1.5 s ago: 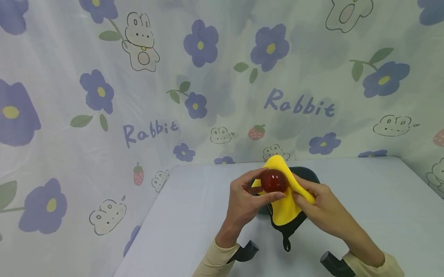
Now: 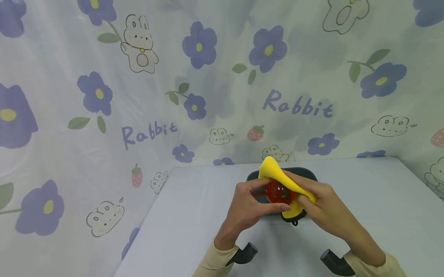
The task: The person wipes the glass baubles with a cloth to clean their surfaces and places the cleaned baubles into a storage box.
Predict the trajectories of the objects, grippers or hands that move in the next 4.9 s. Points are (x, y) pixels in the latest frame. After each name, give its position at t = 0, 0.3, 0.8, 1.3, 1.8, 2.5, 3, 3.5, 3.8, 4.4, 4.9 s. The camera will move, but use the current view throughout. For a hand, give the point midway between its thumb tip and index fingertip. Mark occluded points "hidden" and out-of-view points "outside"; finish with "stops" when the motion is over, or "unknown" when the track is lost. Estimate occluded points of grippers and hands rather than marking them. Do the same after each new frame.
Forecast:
red glass bauble: (280, 193) (281, 194) (277, 189) (270, 182) (266, 179) (273, 188) (279, 192) (277, 188) (274, 184) stops
yellow and black cloth: (289, 183) (287, 181) (290, 186) (286, 196) (286, 194) (283, 183) (288, 183) (292, 191) (290, 196) (289, 197) (290, 190)
left hand: (279, 193) (280, 192) (274, 187) (267, 179) (262, 175) (274, 190) (276, 191) (274, 187) (271, 182) (267, 179) (270, 184)

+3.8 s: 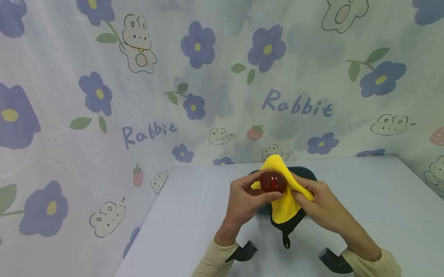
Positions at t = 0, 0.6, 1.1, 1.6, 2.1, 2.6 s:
red glass bauble: (273, 183) (269, 182) (271, 185) (272, 189) (276, 193) (277, 196)
yellow and black cloth: (289, 195) (288, 196) (289, 190) (283, 184) (284, 186) (287, 186)
left hand: (270, 181) (266, 178) (269, 184) (273, 194) (276, 195) (276, 196)

